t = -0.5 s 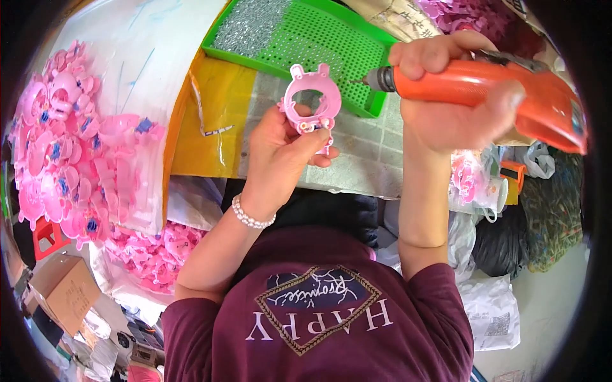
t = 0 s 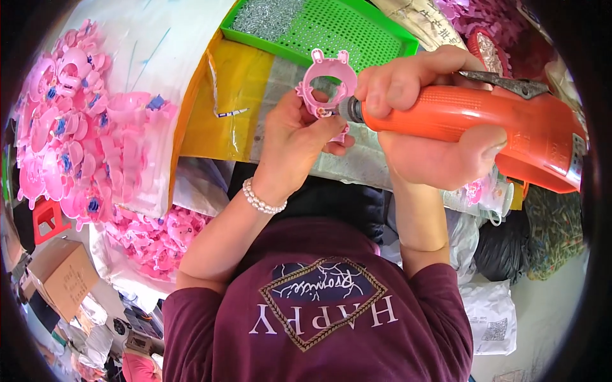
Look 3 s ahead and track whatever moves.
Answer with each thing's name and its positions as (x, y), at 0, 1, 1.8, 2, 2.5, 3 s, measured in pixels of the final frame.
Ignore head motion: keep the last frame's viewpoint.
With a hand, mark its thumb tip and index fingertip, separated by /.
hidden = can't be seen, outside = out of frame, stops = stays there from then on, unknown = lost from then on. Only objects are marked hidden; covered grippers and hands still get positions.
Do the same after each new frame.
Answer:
orange electric screwdriver: (473, 117) (501, 140) (478, 90) (477, 89) (474, 84) (479, 58)
pink plastic toy watch casing: (328, 94) (343, 101) hidden hidden hidden hidden
pink plastic toy watch casing with blue gear: (54, 165) (54, 165) (54, 165) (54, 165) (57, 170) (106, 124)
left hand: (341, 118)/(331, 102) (351, 129)/(338, 108) (87, 266)/(55, 239) (57, 213)/(44, 200) (58, 198)/(57, 187) (79, 185)/(92, 166)
right hand: (523, 167)/(418, 44) (540, 187)/(509, 85) (475, 78)/(459, 44) (468, 78)/(455, 46) (461, 71)/(450, 44) (430, 53)/(438, 28)

